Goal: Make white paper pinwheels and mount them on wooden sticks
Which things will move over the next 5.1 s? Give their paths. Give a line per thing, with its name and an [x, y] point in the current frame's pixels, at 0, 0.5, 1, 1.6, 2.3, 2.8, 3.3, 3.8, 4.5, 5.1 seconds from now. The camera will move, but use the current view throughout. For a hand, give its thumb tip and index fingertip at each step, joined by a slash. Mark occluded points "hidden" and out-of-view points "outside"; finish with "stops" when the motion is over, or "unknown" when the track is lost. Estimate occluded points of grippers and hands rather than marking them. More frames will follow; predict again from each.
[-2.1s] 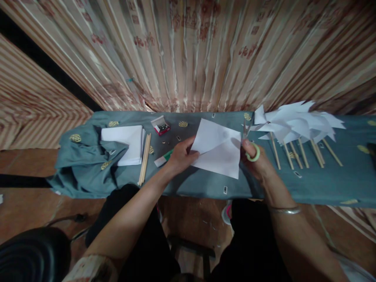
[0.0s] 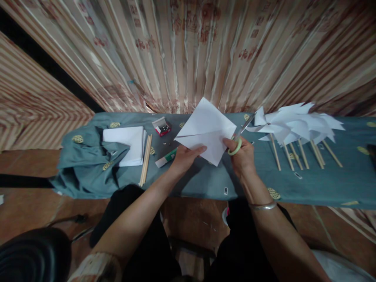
square white paper sheet: [207, 131] [182, 116] [189, 119] [190, 121] [189, 121] [188, 120] [188, 120] [193, 125] [199, 130] [198, 129]
green-handled scissors: [239, 136] [211, 159] [208, 166] [207, 166] [207, 165] [207, 166] [206, 166] [208, 165] stops
left hand: [209, 147]/[204, 145] [187, 132]/[180, 123] [193, 136]/[187, 127] [194, 138]/[188, 130] [193, 138]/[187, 128] [192, 138]/[185, 127] [193, 138]/[187, 128] [196, 141]/[190, 133] [199, 146]/[193, 140] [200, 147]/[193, 140]
right hand: [222, 139]/[225, 138] [204, 163]/[199, 161] [202, 173]/[197, 170] [200, 172]/[196, 171] [198, 174]/[197, 172] [198, 174]/[198, 172] [197, 176]/[198, 172] [198, 174]/[198, 170] stops

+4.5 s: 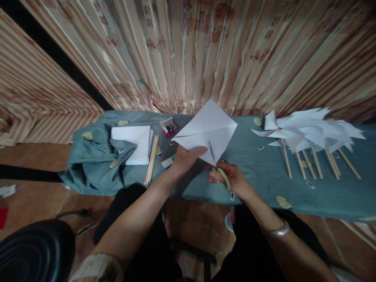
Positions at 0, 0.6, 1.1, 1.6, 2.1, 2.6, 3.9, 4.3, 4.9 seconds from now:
square white paper sheet: [208, 132] [207, 131] [208, 133] [209, 133] [209, 133] [209, 133] [217, 145] [219, 149] [214, 141]
green-handled scissors: [217, 168] [217, 167] [218, 167] [218, 166] [218, 166] [218, 166] [255, 144] [249, 146] [241, 143]
left hand: [207, 148]/[202, 142] [209, 150]/[201, 142] [210, 151]/[204, 144] [210, 151]/[203, 143] [211, 152]/[204, 145] [212, 152]/[205, 145] [211, 160]/[211, 156] [208, 151]/[210, 150] [217, 155]/[213, 148]
right hand: [206, 175]/[206, 173] [206, 174]/[208, 174] [206, 173]/[210, 175] [207, 173]/[209, 174] [206, 173]/[210, 175] [206, 172]/[209, 175] [239, 148]/[241, 146] [232, 150]/[231, 148] [224, 146]/[226, 142]

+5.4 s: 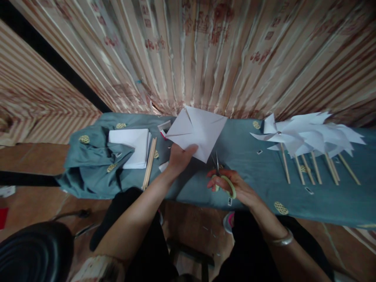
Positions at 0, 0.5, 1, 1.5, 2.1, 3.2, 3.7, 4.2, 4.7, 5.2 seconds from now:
square white paper sheet: [197, 132] [202, 135] [202, 135] [202, 136] [201, 135] [202, 137] [204, 140] [206, 141] stops
left hand: [197, 146]/[193, 142] [199, 149]/[196, 149] [199, 149]/[197, 148] [199, 149]/[197, 148] [198, 149]/[196, 148] [200, 151]/[198, 148] [203, 153]/[201, 148] [204, 154]/[202, 149] [204, 155]/[202, 149] [206, 156]/[204, 153]
right hand: [210, 178]/[208, 178] [205, 182]/[204, 184] [205, 181]/[204, 185] [205, 181]/[204, 185] [204, 182]/[206, 185] [202, 182]/[206, 183] [204, 180]/[207, 182] stops

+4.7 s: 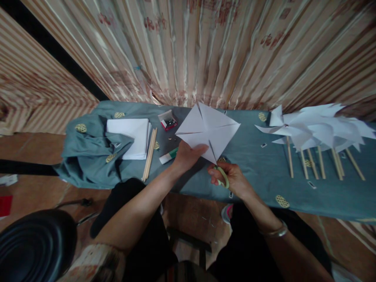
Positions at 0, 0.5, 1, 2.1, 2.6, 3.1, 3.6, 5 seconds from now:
square white paper sheet: [208, 132] [210, 133] [211, 135] [200, 132] [219, 162] [218, 163] [216, 162] [210, 161]
green-handled scissors: [218, 167] [218, 166] [219, 166] [231, 173] [261, 155] [260, 156] [263, 159] [263, 159]
left hand: [207, 146]/[204, 140] [208, 147]/[207, 145] [208, 149]/[207, 148] [200, 145]/[196, 136] [213, 169]/[210, 160] [207, 169]/[214, 163] [210, 176]/[214, 167] [210, 178]/[212, 168]
right hand: [206, 173]/[211, 175] [206, 171]/[212, 175] [207, 170]/[213, 176] [222, 180]/[226, 179] [255, 162]/[270, 150] [260, 163]/[268, 152] [237, 159]/[232, 151] [219, 139]/[213, 137]

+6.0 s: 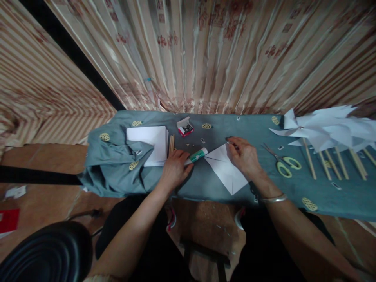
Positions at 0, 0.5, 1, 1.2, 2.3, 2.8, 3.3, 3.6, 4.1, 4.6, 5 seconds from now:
green and white glue stick: [196, 157] [216, 154] [243, 151] [256, 149] [251, 154] [247, 154] [243, 155] [242, 156] [243, 158] [246, 157] [247, 156]
left hand: [191, 164]/[190, 157] [210, 164]/[209, 157] [199, 164]/[201, 157] [205, 163]/[207, 155] [237, 188]/[238, 170] [239, 188]/[238, 170] [241, 190]/[238, 172] stops
right hand: [230, 145]/[225, 141] [214, 156]/[211, 154] unknown

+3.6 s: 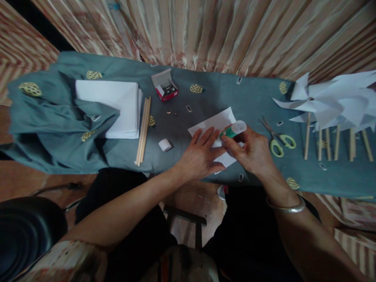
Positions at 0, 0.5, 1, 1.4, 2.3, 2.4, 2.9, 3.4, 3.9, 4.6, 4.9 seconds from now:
green and white glue stick: [233, 130] [234, 133] [237, 132] [239, 130] [233, 129] [232, 129] [243, 129] [263, 122] [253, 122] [237, 128] [236, 128]
right hand: [222, 137]/[226, 136] [224, 140]/[225, 137] [227, 140]/[229, 137] [228, 138]/[230, 134] [222, 136]/[226, 134] [222, 136]/[225, 135] [232, 135]/[235, 134] [269, 116]/[257, 125] [256, 116]/[249, 123] [240, 123]/[238, 126] [241, 126]/[239, 126]

